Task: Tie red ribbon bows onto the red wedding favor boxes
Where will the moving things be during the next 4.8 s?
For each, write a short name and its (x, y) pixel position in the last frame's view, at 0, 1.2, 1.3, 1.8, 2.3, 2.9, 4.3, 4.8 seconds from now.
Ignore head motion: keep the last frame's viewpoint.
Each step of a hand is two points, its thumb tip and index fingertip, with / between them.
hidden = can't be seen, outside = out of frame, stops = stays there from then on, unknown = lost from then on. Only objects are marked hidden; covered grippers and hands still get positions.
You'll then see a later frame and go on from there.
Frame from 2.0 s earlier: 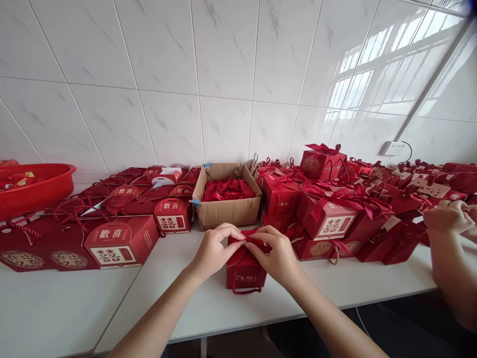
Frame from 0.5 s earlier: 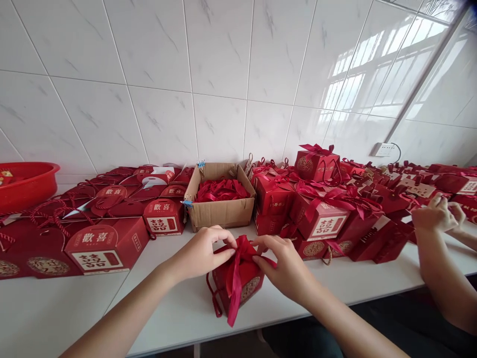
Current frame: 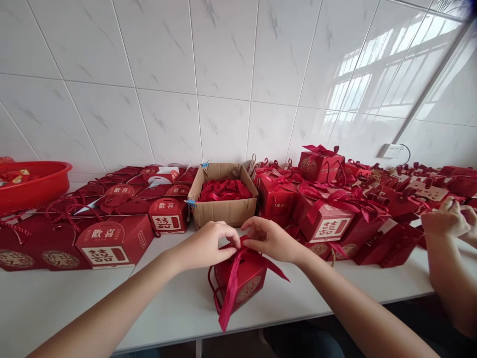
red favor box with gold emblem and cord handle: (240, 280) (240, 283) (240, 282) (242, 280) (241, 281) (225, 263) (223, 268) (224, 270)
red satin ribbon bow: (241, 252) (236, 259) (236, 258) (236, 260) (235, 260) (218, 245) (223, 251) (225, 253)
left hand: (235, 249)/(240, 252) (234, 249)/(233, 252) (233, 249)/(234, 252) (235, 256)/(233, 259) (242, 256)/(231, 259) (219, 237)/(217, 243) (225, 246)/(223, 250) (228, 252)/(220, 253)
right hand: (244, 242)/(241, 233) (252, 254)/(230, 262) (252, 254)/(230, 263) (253, 255)/(234, 263) (253, 255)/(234, 262) (237, 240)/(218, 247) (237, 249)/(222, 259) (239, 249)/(222, 261)

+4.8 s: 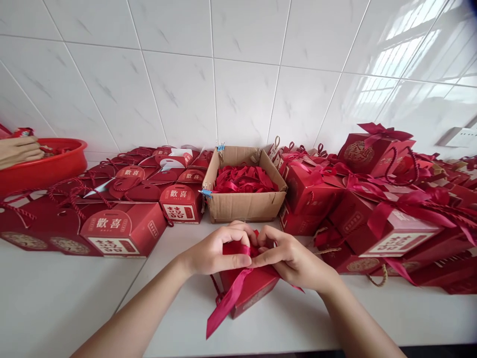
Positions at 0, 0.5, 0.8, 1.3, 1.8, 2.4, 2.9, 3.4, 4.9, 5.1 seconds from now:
red favor box with gold emblem and cord handle: (247, 285) (250, 286) (250, 284) (250, 285) (250, 287) (249, 286) (250, 287) (255, 286) (245, 301) (246, 298)
red satin ribbon bow: (248, 263) (249, 260) (251, 252) (250, 253) (254, 257) (254, 255) (255, 260) (259, 258) (242, 274) (243, 270)
left hand: (254, 265)/(241, 261) (253, 249)/(241, 252) (256, 242)/(240, 251) (258, 247)/(233, 253) (260, 254)/(242, 261) (259, 248)/(245, 256) (260, 260)/(235, 262) (263, 257)/(238, 261) (250, 241)/(245, 259) (245, 238)/(242, 256)
right hand: (265, 257)/(245, 273) (268, 256)/(246, 267) (265, 247)/(260, 246) (263, 245)/(262, 243) (272, 241)/(271, 235) (269, 245)/(283, 257) (272, 241)/(290, 252) (273, 234)/(284, 250) (247, 267)/(253, 272) (246, 268)/(252, 273)

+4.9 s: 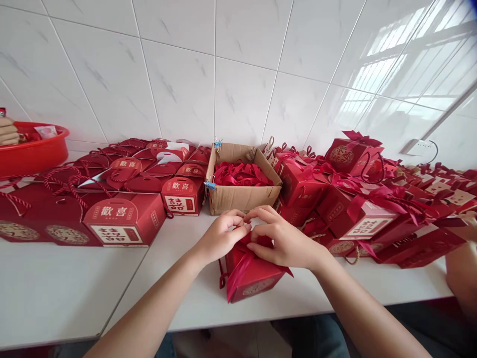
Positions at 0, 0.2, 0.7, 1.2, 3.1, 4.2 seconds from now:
red favor box with gold emblem and cord handle: (252, 271) (252, 269) (258, 265) (264, 258) (303, 234) (303, 234)
red satin ribbon bow: (247, 252) (248, 248) (255, 243) (263, 241) (303, 219) (303, 219)
red favor box with rounded flaps and double happiness label: (125, 221) (125, 221) (125, 221) (125, 221) (125, 221) (174, 243)
left hand: (253, 225)/(249, 240) (249, 223)/(245, 238) (248, 224)/(247, 224) (246, 275)/(249, 237) (143, 231)/(95, 209) (140, 256)/(148, 236)
right hand: (251, 247)/(256, 250) (250, 247)/(255, 251) (272, 254)/(270, 237) (309, 256)/(300, 237) (315, 277)/(317, 271) (316, 275)/(317, 271)

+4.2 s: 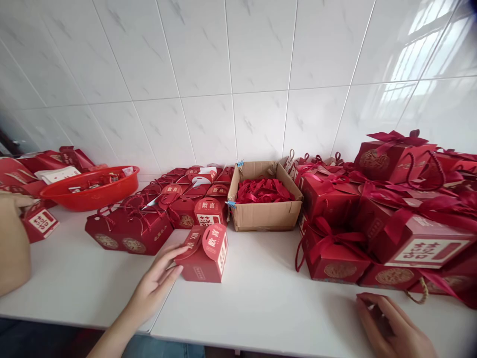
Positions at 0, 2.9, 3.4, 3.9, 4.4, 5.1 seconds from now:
red favor box with rounded flaps and double happiness label: (204, 255) (272, 253) (264, 261) (264, 294) (262, 298) (263, 301)
long red satin ribbon: hidden (371, 302) (356, 300) (311, 310) (300, 322) (297, 319)
left hand: (178, 264)/(185, 248) (262, 277)/(258, 259) (256, 252)/(266, 237) (263, 280)/(276, 276) (263, 281)/(277, 275) (259, 265)/(266, 281)
right hand: (356, 307)/(359, 302) (386, 256)/(381, 258) (353, 248)/(347, 271) (293, 281)/(309, 326) (280, 283)/(297, 330) (274, 288)/(284, 320)

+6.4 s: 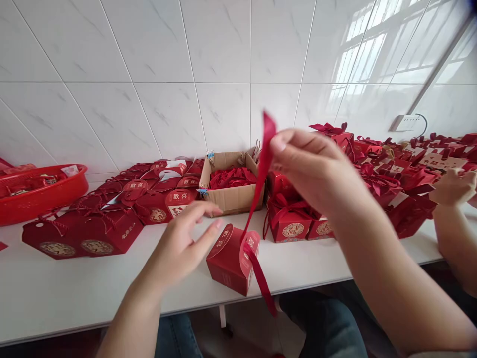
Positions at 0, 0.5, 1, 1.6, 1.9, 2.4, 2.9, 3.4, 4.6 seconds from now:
red favor box with rounded flaps and double happiness label: (233, 260) (229, 260) (225, 265) (225, 267) (226, 268) (228, 268) (235, 264) stops
long red satin ribbon: (251, 214) (253, 257) (247, 262) (248, 265) (248, 266) (246, 263) (232, 243) (232, 241) (247, 216)
left hand: (221, 220)/(221, 211) (209, 237)/(208, 234) (202, 239)/(203, 236) (200, 239)/(203, 236) (200, 240)/(203, 237) (202, 235)/(207, 242) (160, 219)/(158, 223) (106, 201)/(99, 207) (202, 161)/(201, 149)
right hand: (273, 143)/(268, 157) (229, 204)/(235, 216) (216, 232)/(221, 239) (220, 236)/(225, 242) (221, 236)/(225, 242) (212, 237)/(215, 245) (258, 233)/(260, 237) (270, 261)/(277, 275) (264, 171)/(258, 165)

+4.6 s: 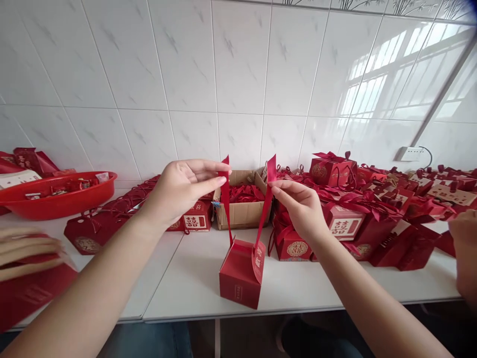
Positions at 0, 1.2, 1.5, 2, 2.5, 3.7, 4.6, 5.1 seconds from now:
long red satin ribbon: (260, 224) (250, 193) (253, 186) (254, 188) (250, 195) (250, 199) (248, 257) (248, 257)
left hand: (230, 179)/(230, 170) (258, 173)/(254, 170) (257, 171)/(255, 163) (257, 178)/(254, 164) (246, 168)/(256, 186) (228, 192)/(227, 191) (178, 256)/(182, 251) (237, 251)/(241, 243)
right hand: (275, 189)/(270, 184) (252, 181)/(254, 183) (254, 175)/(253, 184) (253, 170)/(255, 180) (258, 188)/(250, 192) (284, 203)/(289, 209) (334, 271)/(343, 281) (262, 268)/(262, 242)

